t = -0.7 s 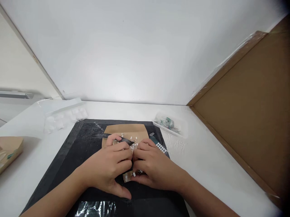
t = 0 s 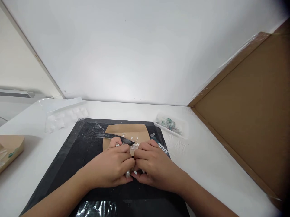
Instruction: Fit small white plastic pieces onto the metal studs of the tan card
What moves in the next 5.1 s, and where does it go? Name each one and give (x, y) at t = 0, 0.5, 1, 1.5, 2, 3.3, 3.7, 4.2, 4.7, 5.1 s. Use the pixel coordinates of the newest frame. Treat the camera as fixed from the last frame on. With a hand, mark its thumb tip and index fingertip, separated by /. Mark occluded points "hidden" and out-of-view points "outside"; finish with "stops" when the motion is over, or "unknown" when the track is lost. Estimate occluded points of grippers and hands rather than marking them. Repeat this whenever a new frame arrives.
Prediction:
small metal stud with white plastic piece: (135, 172) (136, 174) (143, 158) (140, 161) (139, 164) (138, 163) (138, 156) (137, 153) stops
left hand: (134, 175)/(129, 170) (134, 173)/(130, 170) (136, 175)/(133, 165) (133, 162)/(140, 160) (134, 164)/(140, 163) (133, 161)/(137, 161) (132, 156)/(137, 154) (132, 154)/(137, 154) (131, 155)/(137, 156) (131, 155)/(133, 157)
right hand: (133, 169)/(139, 170) (135, 171)/(140, 172) (139, 160)/(138, 159) (137, 159)/(136, 166) (137, 164)/(138, 165) (137, 165)/(139, 162) (139, 157)/(138, 158) stops

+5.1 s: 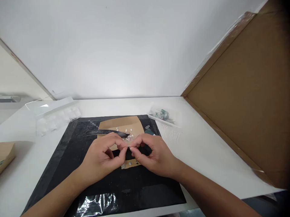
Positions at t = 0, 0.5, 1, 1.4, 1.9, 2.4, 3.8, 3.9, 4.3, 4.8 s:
small metal stud with white plastic piece: (128, 148) (128, 147) (130, 153) (130, 156) (130, 152) (130, 152) (132, 147) (132, 147) (131, 148) (129, 150)
left hand: (124, 149)/(127, 151) (128, 146)/(129, 151) (130, 156)/(130, 157) (128, 158)/(130, 159) (127, 154)/(128, 154) (126, 155)/(129, 154) (125, 151)/(130, 148) (126, 151)/(131, 147) (126, 150)/(131, 148) (124, 153)/(128, 154)
right hand: (132, 150)/(131, 151) (132, 150)/(129, 150) (135, 150)/(132, 152) (139, 151)/(132, 155) (140, 148)/(131, 153) (137, 149)/(131, 154) (136, 149)/(136, 150) (136, 149)/(136, 151) (134, 148)/(135, 152) (132, 150)/(135, 157)

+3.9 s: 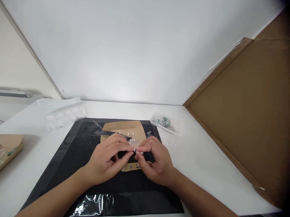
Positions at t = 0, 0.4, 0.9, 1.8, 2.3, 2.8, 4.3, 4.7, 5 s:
small metal stud with white plastic piece: (135, 149) (134, 150) (132, 152) (131, 154) (134, 151) (135, 152) (134, 154) stops
left hand: (129, 153)/(134, 149) (129, 152)/(134, 151) (127, 155)/(131, 156) (127, 156)/(129, 158) (130, 154)/(134, 152) (129, 156)/(134, 155) (127, 155)/(133, 154) stops
right hand: (139, 152)/(139, 153) (137, 151)/(138, 154) (135, 152)/(138, 159) (133, 155)/(136, 159) (137, 153)/(137, 153) (136, 154)/(138, 155) (134, 153)/(138, 159) (133, 150)/(138, 159) (133, 149)/(136, 157)

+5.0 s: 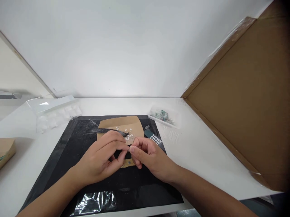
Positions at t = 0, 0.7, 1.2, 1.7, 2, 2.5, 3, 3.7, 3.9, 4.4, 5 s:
small metal stud with white plastic piece: (129, 149) (128, 151) (129, 150) (129, 151) (129, 151) (130, 150) (130, 151) (130, 153) (129, 153) (130, 156) (131, 163)
left hand: (123, 151)/(129, 149) (123, 150)/(127, 150) (124, 151)/(129, 150) (124, 150)/(129, 150) (124, 150)/(128, 151) (125, 150)/(129, 150) (125, 148)/(129, 151) (125, 152)/(128, 153) (124, 153)/(128, 154) (124, 156)/(130, 156) (129, 164)/(130, 164)
right hand: (128, 146)/(133, 153) (127, 147)/(133, 156) (128, 148)/(136, 156) (129, 147)/(140, 155) (128, 147)/(140, 155) (129, 146)/(141, 155) (129, 151)/(141, 156) (129, 153)/(142, 157) (129, 152)/(141, 157) (129, 151)/(142, 158) (130, 161)/(138, 163)

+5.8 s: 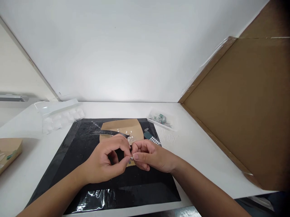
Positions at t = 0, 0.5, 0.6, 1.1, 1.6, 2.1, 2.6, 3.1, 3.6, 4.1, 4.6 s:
small metal stud with white plastic piece: (131, 159) (130, 158) (129, 157) (129, 151) (128, 148) (128, 147) (128, 146) (129, 147) (129, 145) (131, 141) (133, 136)
left hand: (129, 159)/(131, 160) (129, 157)/(127, 159) (129, 155)/(127, 158) (129, 149)/(126, 153) (128, 146)/(124, 152) (126, 146)/(124, 150) (125, 146)/(125, 150) (127, 148)/(129, 144) (125, 142)/(127, 145) (120, 135)/(122, 134) (113, 127)/(115, 127)
right hand: (132, 158)/(136, 158) (131, 160)/(133, 158) (131, 159)/(133, 157) (131, 149)/(128, 158) (130, 150)/(132, 166) (130, 151)/(127, 155) (131, 148)/(125, 145) (131, 147)/(125, 143) (131, 145)/(125, 140) (134, 142)/(127, 136) (134, 137)/(132, 134)

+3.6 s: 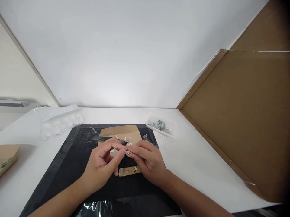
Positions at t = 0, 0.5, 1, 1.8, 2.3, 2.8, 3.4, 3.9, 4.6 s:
small metal stud with white plastic piece: (128, 153) (130, 148) (132, 143) (131, 155) (130, 169) (129, 169) stops
brown paper tray of white pieces: (120, 138) (120, 138) (120, 138) (120, 138) (120, 139) (120, 140) (120, 139) (119, 140) (116, 132)
left hand: (123, 150)/(126, 152) (119, 142)/(121, 141) (112, 134)/(114, 133) (126, 184)/(128, 157) (126, 176)/(127, 163) (125, 174)/(126, 164) (125, 175)/(126, 164) (127, 179)/(125, 163) (116, 143)/(115, 144)
right hand: (130, 153)/(123, 148) (132, 149)/(126, 144) (132, 145)/(130, 141) (132, 155)/(129, 156) (134, 170)/(132, 170) (132, 170)/(130, 171) (131, 172)/(130, 172) (132, 174)/(131, 170) (149, 134)/(146, 138)

